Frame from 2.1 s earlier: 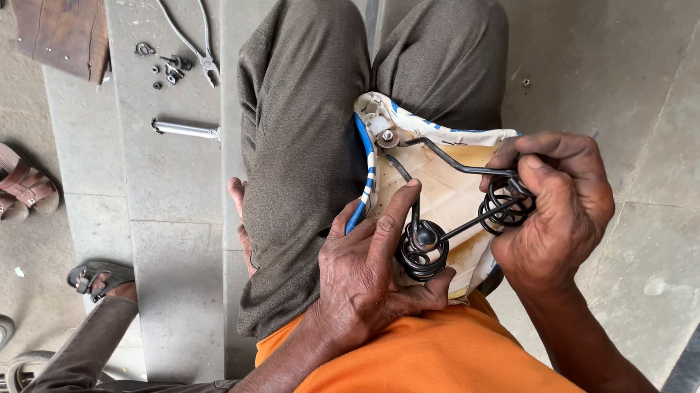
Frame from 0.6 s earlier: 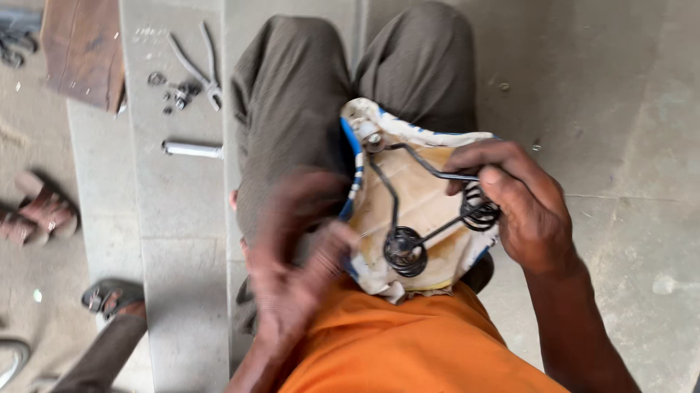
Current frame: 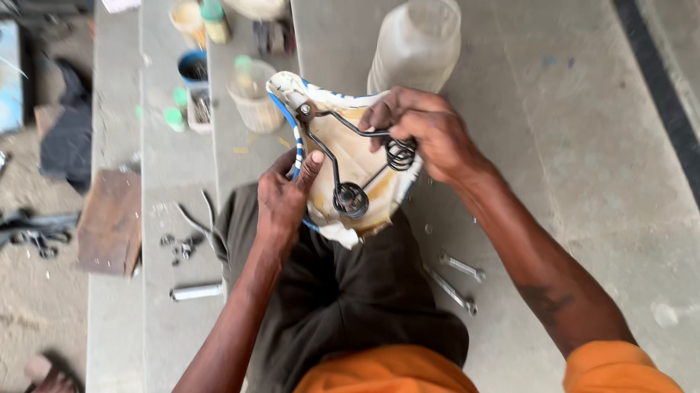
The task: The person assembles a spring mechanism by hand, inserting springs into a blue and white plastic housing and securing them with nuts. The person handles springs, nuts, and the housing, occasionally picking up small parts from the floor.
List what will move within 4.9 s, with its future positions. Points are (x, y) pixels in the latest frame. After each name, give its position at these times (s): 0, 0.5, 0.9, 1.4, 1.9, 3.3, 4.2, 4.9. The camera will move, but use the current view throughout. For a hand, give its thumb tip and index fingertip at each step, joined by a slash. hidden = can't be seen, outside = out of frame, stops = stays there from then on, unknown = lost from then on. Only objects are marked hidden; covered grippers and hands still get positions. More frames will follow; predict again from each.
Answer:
blue and white bicycle saddle with springs: (345, 162) (332, 156) (333, 161) (348, 153) (354, 156) (363, 162) (374, 168) (372, 172)
left hand: (321, 159)/(307, 156) (300, 148)/(314, 160) (318, 145)/(330, 149) (341, 152)/(329, 143) (338, 143)/(332, 153) (358, 165)/(332, 144) (389, 206)/(352, 138) (393, 206)/(345, 146)
right hand: (402, 130)/(387, 127) (350, 103)/(336, 100) (357, 115)/(342, 115) (377, 55)/(400, 2) (412, 28)/outside (466, 146)/(462, 137) (371, 136)/(370, 115) (366, 134)/(377, 119)

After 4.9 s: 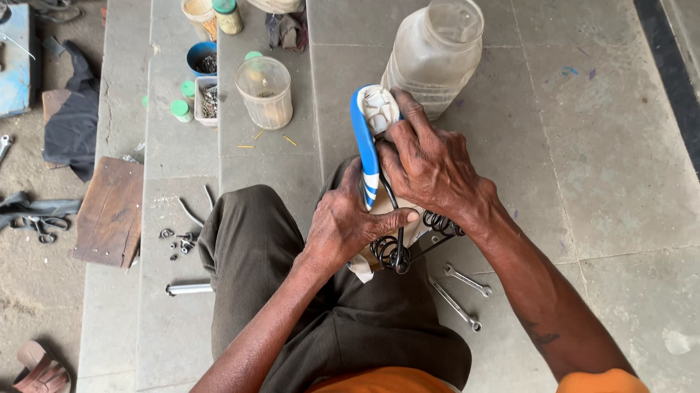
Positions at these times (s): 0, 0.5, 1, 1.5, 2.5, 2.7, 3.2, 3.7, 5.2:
blue and white bicycle saddle with springs: (389, 191) (390, 191) (383, 197) (372, 181) (379, 180) (383, 178) (376, 178) (376, 176) (397, 174)
left hand: (412, 228)/(362, 163) (415, 225)/(358, 164) (400, 198)/(377, 174) (358, 171)/(321, 172) (356, 155)/(337, 167) (359, 156)/(338, 164) (356, 158)/(334, 160) (356, 152)/(332, 154) (381, 151)/(371, 165)
right hand: (384, 152)/(396, 137) (385, 148)/(397, 128) (377, 137)/(384, 120) (498, 185)/(498, 176) (450, 259)/(453, 255) (450, 259)/(450, 254) (445, 261)/(445, 255) (449, 263)/(446, 255) (462, 191)/(469, 174)

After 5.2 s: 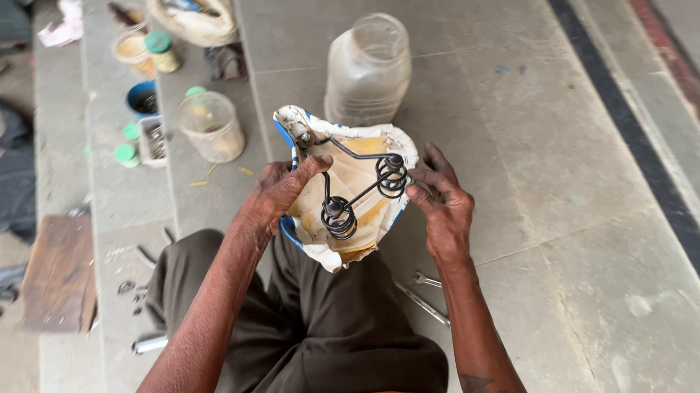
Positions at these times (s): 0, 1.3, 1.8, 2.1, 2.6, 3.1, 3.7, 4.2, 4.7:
blue and white bicycle saddle with springs: (345, 183) (388, 159) (355, 141) (352, 143) (337, 143) (355, 153) (373, 162) (376, 164) (368, 171)
small metal nut: (455, 227) (455, 227) (455, 227) (473, 225) (508, 220) (472, 195) hidden hidden hidden
left hand: (325, 164)/(321, 178) (373, 138)/(351, 147) (332, 119)/(312, 129) (322, 120)/(308, 133) (312, 124)/(276, 132) (332, 138)/(315, 144) (353, 144)/(339, 152) (368, 150)/(347, 154) (362, 155)/(348, 165)
right hand: (406, 190)/(410, 174) (463, 187)/(472, 165) (443, 242)/(444, 231) (440, 229)/(439, 226) (511, 227)/(516, 207) (471, 204)/(478, 191) (438, 177)/(447, 158) (432, 185)/(439, 167) (426, 181)/(428, 169)

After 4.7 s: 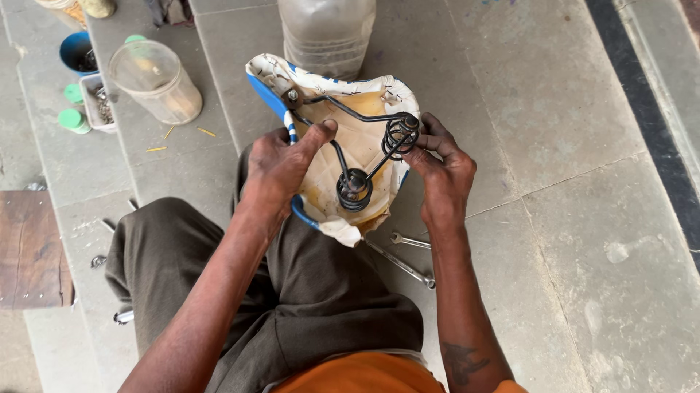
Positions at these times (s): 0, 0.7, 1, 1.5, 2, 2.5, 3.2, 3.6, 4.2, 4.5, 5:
blue and white bicycle saddle with springs: (339, 144) (347, 157) (348, 159) (350, 154) (347, 146) (350, 143) (344, 141) (340, 139) stops
left hand: (328, 128)/(318, 137) (333, 145)/(323, 157) (341, 150)/(322, 160) (349, 151)/(321, 142) (352, 154)/(317, 134) (345, 148)/(314, 132) (326, 133)/(306, 132) (321, 128)/(312, 130) (316, 131)/(303, 133) (316, 133)/(303, 135) (307, 118)/(306, 129)
right hand: (406, 151)/(409, 136) (406, 147)/(411, 133) (405, 149)/(410, 135) (410, 158)/(414, 136) (408, 161)/(416, 138) (411, 157)/(419, 130) (417, 132)/(429, 116) (409, 132)/(426, 122) (402, 134)/(418, 126) (401, 139)/(418, 128) (398, 152)/(410, 119)

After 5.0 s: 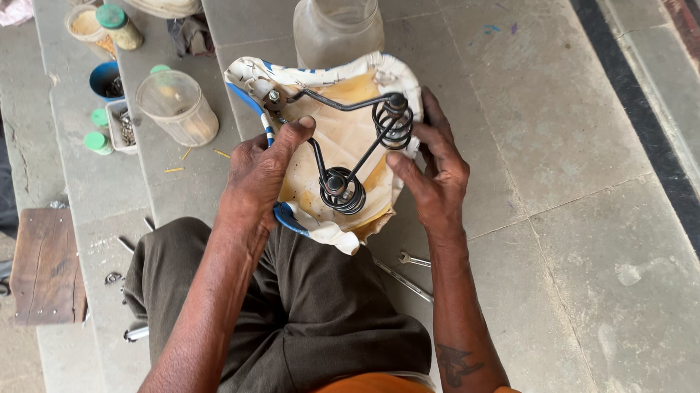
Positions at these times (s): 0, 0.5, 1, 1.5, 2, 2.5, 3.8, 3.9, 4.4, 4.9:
blue and white bicycle saddle with springs: (334, 144) (347, 139) (350, 138) (351, 141) (353, 145) (372, 137) (257, 124) (170, 132) (49, 203) hidden
small metal nut: hidden hidden hidden hidden hidden hidden (366, 187) (366, 187) (366, 187) (398, 175)
left hand: (304, 125)/(304, 136) (322, 108)/(322, 130) (330, 111)/(322, 130) (330, 114)/(322, 132) (333, 118)/(321, 131) (358, 133)/(334, 138) (200, 137)/(211, 133) (107, 156)/(111, 148) outside unknown
right hand: (391, 158)/(402, 127) (405, 144)/(421, 132) (402, 146)/(420, 127) (400, 146)/(419, 129) (397, 148)/(419, 130) (418, 142)/(438, 117) (416, 133)/(419, 124) (391, 167)/(389, 162) (349, 200)/(347, 187) (401, 177)/(396, 170)

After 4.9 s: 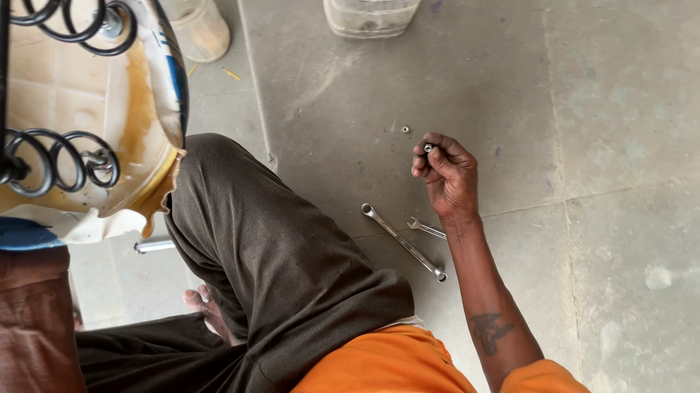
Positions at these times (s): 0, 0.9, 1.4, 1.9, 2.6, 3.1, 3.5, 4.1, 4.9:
blue and white bicycle saddle with springs: hidden hidden hidden (47, 87) (177, 106) (231, 99) (53, 89) (15, 113) (49, 107)
small metal nut: (428, 147) (462, 170) (436, 189) (466, 193) (454, 188) (456, 161) (476, 162) (469, 176) (425, 189)
right hand: (432, 150)/(427, 141) (472, 172)/(481, 155) (443, 194)/(453, 176) (480, 182)/(481, 177) (483, 187)/(478, 186) (478, 168)/(488, 148) (485, 164)/(499, 151) (492, 177)/(481, 160) (462, 187)/(463, 177)

